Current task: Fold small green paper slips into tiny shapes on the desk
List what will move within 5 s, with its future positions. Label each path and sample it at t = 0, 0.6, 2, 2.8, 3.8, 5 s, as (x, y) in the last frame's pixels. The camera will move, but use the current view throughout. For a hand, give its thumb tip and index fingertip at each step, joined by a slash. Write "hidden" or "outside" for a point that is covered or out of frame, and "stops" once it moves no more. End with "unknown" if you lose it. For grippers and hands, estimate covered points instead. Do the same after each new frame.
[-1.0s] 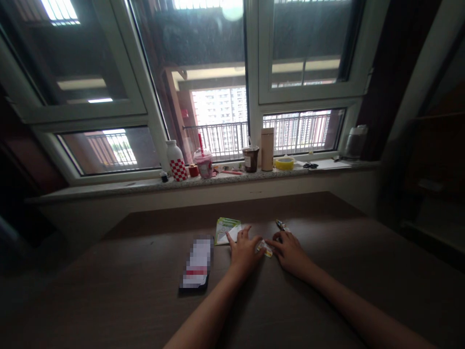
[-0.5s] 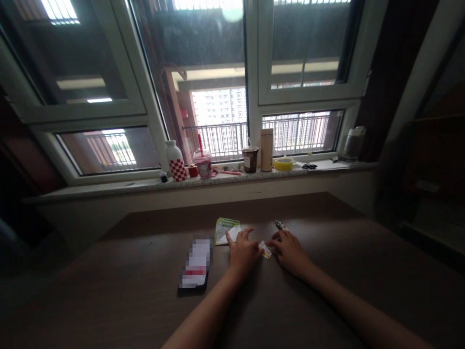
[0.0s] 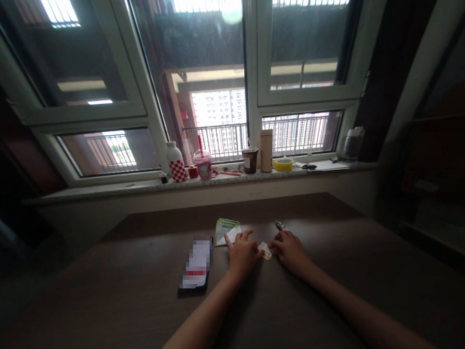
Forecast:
left hand: (262, 251)/(259, 253) (261, 250)/(260, 246) (257, 240)/(258, 241) (260, 246)/(261, 240) (266, 250)/(264, 242) (265, 250)/(264, 241)
right hand: (273, 249)/(270, 248) (274, 250)/(274, 246) (275, 247)/(273, 248) (271, 250)/(268, 249) (270, 249)/(263, 242) (270, 248)/(267, 245)

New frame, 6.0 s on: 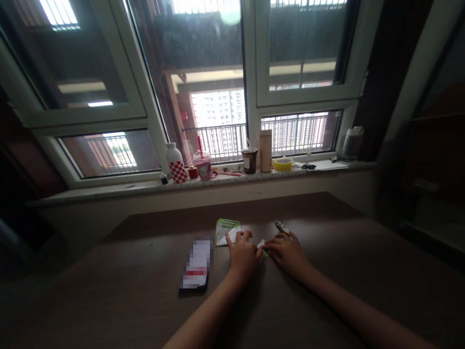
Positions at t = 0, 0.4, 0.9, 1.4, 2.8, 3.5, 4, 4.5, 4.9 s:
left hand: (263, 246)/(260, 251) (261, 246)/(259, 251) (264, 249)/(263, 245) (265, 249)/(262, 246) (265, 249)/(263, 241) (264, 250)/(263, 245) (263, 248)/(260, 253) (264, 248)/(259, 245) (265, 251)/(263, 246)

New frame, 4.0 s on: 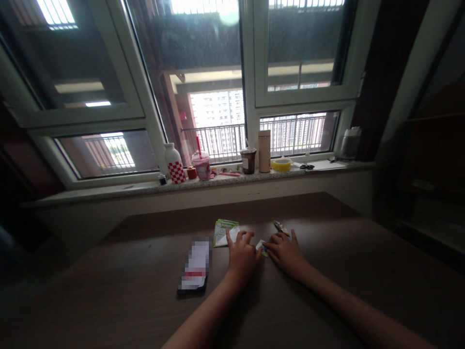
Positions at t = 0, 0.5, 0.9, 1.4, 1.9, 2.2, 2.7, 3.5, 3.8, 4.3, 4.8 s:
left hand: (262, 248)/(259, 253) (263, 248)/(258, 246) (264, 252)/(262, 247) (264, 251)/(262, 247) (264, 252)/(263, 245) (265, 253)/(263, 245) (265, 254)/(264, 245) stops
right hand: (269, 250)/(261, 245) (268, 251)/(261, 245) (269, 247)/(265, 240) (275, 247)/(266, 242) (274, 249)/(266, 241) (275, 250)/(267, 240) (275, 245)/(268, 239) (270, 245)/(269, 245) stops

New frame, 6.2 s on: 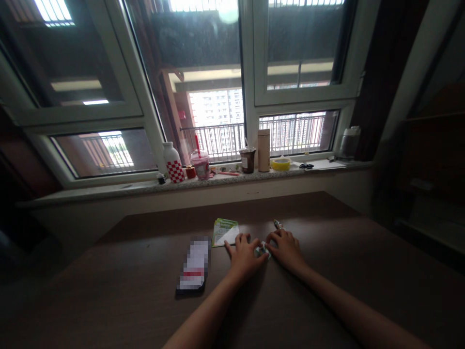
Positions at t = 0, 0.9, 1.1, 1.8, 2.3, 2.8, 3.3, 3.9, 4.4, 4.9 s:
right hand: (267, 244)/(268, 243) (269, 240)/(268, 242) (271, 240)/(269, 242) (270, 244)/(268, 243) (269, 246)/(268, 244) (269, 249)/(268, 244) (269, 256)/(268, 245) (269, 249)/(268, 245) (269, 257)/(269, 246) (270, 253)/(271, 247)

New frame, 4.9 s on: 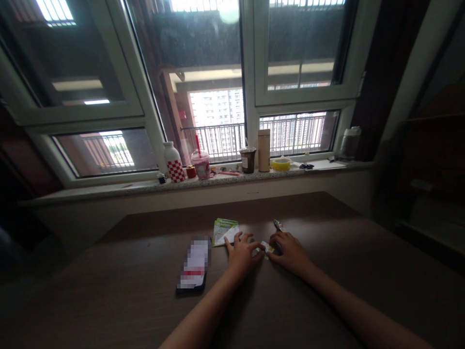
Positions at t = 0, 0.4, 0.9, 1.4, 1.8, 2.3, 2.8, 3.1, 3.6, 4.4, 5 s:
right hand: (270, 252)/(271, 247) (270, 246)/(271, 247) (271, 242)/(271, 244) (271, 242)/(271, 244) (269, 246)/(270, 244) (269, 253)/(269, 244) (268, 255)/(269, 245) (269, 252)/(269, 245) (270, 247)/(271, 245) (270, 242)/(270, 243) (267, 246)/(269, 243)

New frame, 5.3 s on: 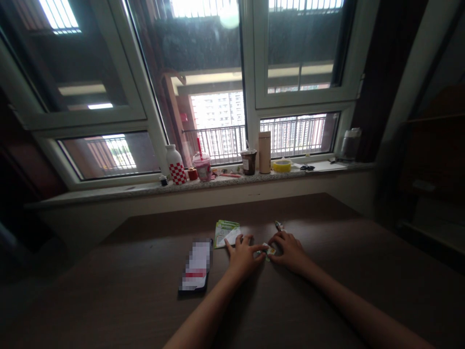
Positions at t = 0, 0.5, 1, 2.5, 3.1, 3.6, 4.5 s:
right hand: (270, 254)/(269, 245) (270, 258)/(268, 245) (270, 250)/(269, 245) (271, 247)/(271, 246) (272, 243)/(271, 244) (269, 248)/(271, 245) (270, 259)/(268, 245)

